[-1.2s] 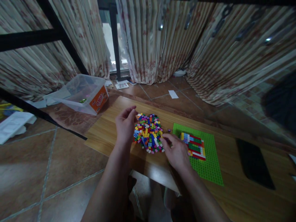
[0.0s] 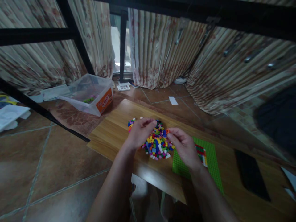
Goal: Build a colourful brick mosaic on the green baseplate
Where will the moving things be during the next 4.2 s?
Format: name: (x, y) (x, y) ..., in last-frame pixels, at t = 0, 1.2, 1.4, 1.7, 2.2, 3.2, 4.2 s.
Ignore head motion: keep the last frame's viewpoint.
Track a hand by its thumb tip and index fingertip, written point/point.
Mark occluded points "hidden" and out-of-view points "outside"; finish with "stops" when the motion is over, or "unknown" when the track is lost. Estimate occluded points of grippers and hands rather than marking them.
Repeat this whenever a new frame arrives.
small orange brick: (168, 131) (206, 148) stops
small blue brick: hidden hidden hidden hidden hidden (192, 144) (220, 152)
left hand: (160, 123)/(158, 126) (193, 144)/(188, 147) (192, 144)/(187, 146) (190, 143)/(186, 145) (190, 143)/(187, 145) (195, 147)/(189, 145) (195, 146)/(191, 149)
right hand: (168, 135)/(166, 133) (206, 150)/(203, 148) (205, 150)/(203, 147) (210, 147)/(205, 146) (207, 146)/(202, 147) (230, 143)/(222, 144) (223, 154)/(220, 152)

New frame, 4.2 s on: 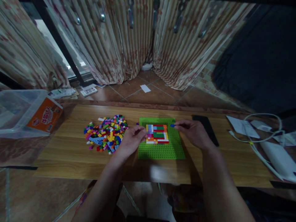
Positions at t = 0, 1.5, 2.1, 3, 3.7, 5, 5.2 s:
small blue brick: (173, 126) (165, 131) hidden hidden hidden hidden hidden
left hand: (148, 130)/(147, 134) (146, 134)/(147, 136) (145, 134)/(146, 136) (119, 122)/(120, 124) (116, 122)/(117, 124) (115, 121)/(114, 123) (117, 122)/(117, 123)
right hand: (174, 126)/(173, 126) (168, 126)/(170, 134) (163, 133)/(167, 135) (137, 143)/(137, 144) (128, 136)/(126, 135) (121, 138)/(119, 140) (133, 132)/(132, 133)

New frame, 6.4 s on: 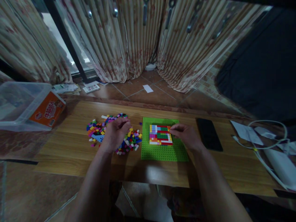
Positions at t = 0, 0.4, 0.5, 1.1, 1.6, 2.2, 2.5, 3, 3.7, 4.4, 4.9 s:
small yellow brick: hidden hidden hidden hidden hidden (141, 135) (139, 133) (145, 133) (170, 131) (168, 130) (168, 129)
left hand: (131, 124)/(132, 125) (131, 124)/(132, 124) (131, 124)/(132, 125) (125, 122)/(127, 122) (122, 123)/(125, 124) (124, 123)/(126, 126) (137, 130)/(138, 131) (146, 133)/(145, 136) (150, 136)/(150, 139) stops
right hand: (168, 130)/(170, 131) (169, 131)/(170, 131) (168, 130)/(170, 131) (154, 129)/(153, 131) (140, 136)/(139, 138) (143, 137)/(141, 137) (141, 136)/(142, 136) (146, 135)/(144, 135) (171, 132)/(171, 132) (167, 132)/(170, 132) (166, 129)/(169, 133)

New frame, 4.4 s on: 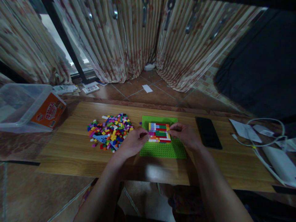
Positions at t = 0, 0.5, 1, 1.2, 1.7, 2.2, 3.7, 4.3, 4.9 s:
left hand: (150, 136)/(151, 140) (150, 136)/(151, 140) (150, 137)/(151, 139) (148, 135)/(148, 138) (127, 122)/(129, 124) (127, 123)/(129, 125) (140, 130)/(143, 131) (140, 130)/(142, 132) (155, 136)/(158, 138)
right hand: (167, 131)/(170, 131) (166, 128)/(169, 132) (165, 129)/(169, 133) (170, 124)/(173, 130) (145, 143)/(145, 143) (140, 144)/(137, 145) (164, 132)/(162, 133) (165, 132)/(164, 134) (174, 124)/(172, 127)

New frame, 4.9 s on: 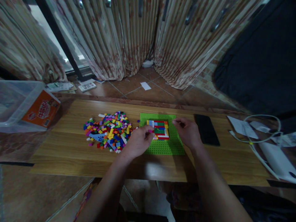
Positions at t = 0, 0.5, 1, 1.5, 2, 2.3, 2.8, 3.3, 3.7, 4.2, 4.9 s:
dark blue brick: hidden hidden hidden hidden hidden hidden hidden hidden (122, 129) (162, 122) (161, 130)
left hand: (153, 134)/(156, 136) (157, 136)/(159, 132) (157, 136)/(159, 129) (158, 137)/(161, 127) (142, 125)/(142, 118) (118, 115)/(118, 112) (104, 113)/(106, 111) (102, 115)/(104, 112) (106, 117)/(108, 114) (133, 126)/(136, 124) (161, 140)/(162, 138)
right hand: (172, 122)/(171, 124) (163, 126)/(164, 123) (163, 126)/(164, 124) (162, 126)/(163, 125) (171, 116)/(169, 118) (146, 132)/(143, 133) (127, 140)/(125, 141) (115, 142)/(117, 141) (124, 131)/(126, 132) (162, 125)/(164, 121) (165, 131)/(163, 132)

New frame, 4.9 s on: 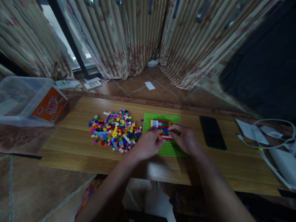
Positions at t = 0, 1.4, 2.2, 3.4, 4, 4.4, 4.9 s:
left hand: (165, 140)/(166, 138) (165, 141)/(164, 131) (146, 123)/(147, 119) (122, 115)/(124, 114) (145, 127)/(148, 125) (150, 131)/(152, 129) (149, 133)/(152, 130)
right hand: (169, 132)/(167, 133) (166, 127)/(172, 127) (176, 117)/(175, 123) (139, 144)/(137, 146) (175, 129)/(173, 129) (172, 130)/(168, 126) (173, 127)/(173, 125)

